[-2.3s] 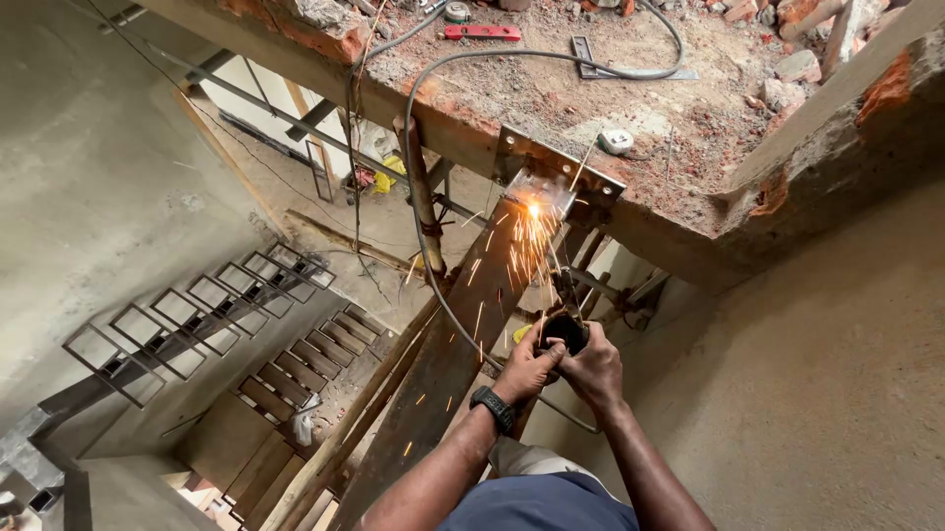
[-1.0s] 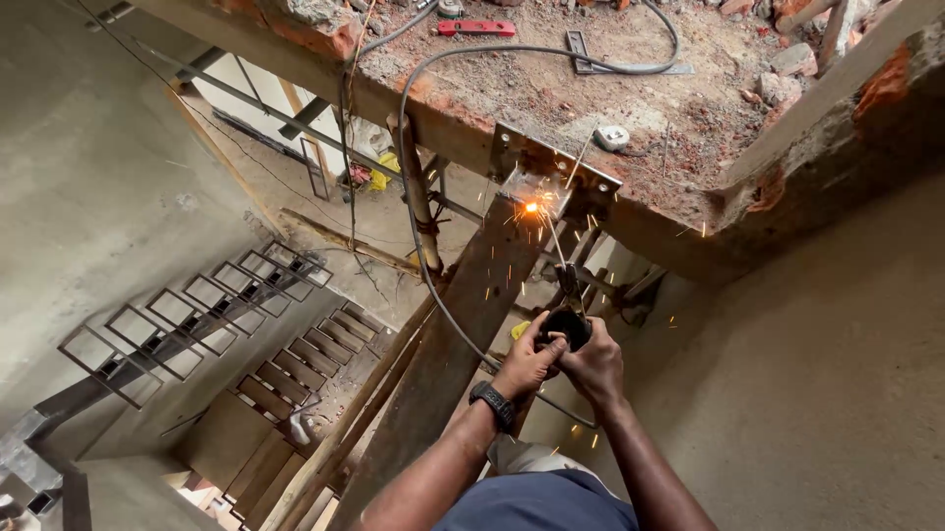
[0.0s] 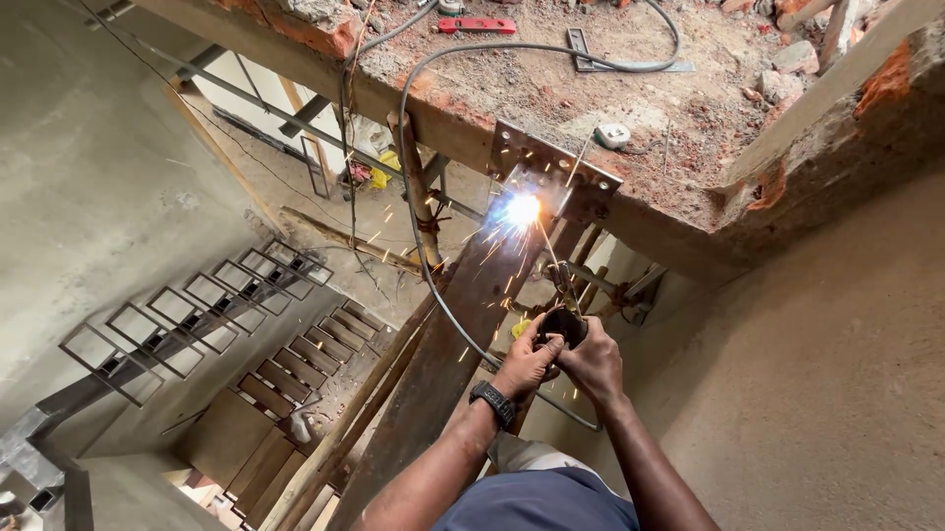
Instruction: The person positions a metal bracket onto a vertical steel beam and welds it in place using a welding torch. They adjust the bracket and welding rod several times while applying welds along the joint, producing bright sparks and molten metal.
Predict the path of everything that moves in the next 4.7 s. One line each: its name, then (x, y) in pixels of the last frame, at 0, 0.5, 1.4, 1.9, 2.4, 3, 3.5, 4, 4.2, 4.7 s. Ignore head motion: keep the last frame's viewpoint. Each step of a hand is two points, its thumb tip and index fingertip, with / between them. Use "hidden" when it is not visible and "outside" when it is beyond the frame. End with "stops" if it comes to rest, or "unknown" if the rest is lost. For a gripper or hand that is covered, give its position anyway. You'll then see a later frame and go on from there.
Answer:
left hand: (561, 338)/(555, 313) (560, 337)/(546, 310) (561, 336)/(553, 311) (560, 338)/(547, 313) (560, 339)/(553, 314) (573, 355)/(539, 310) stops

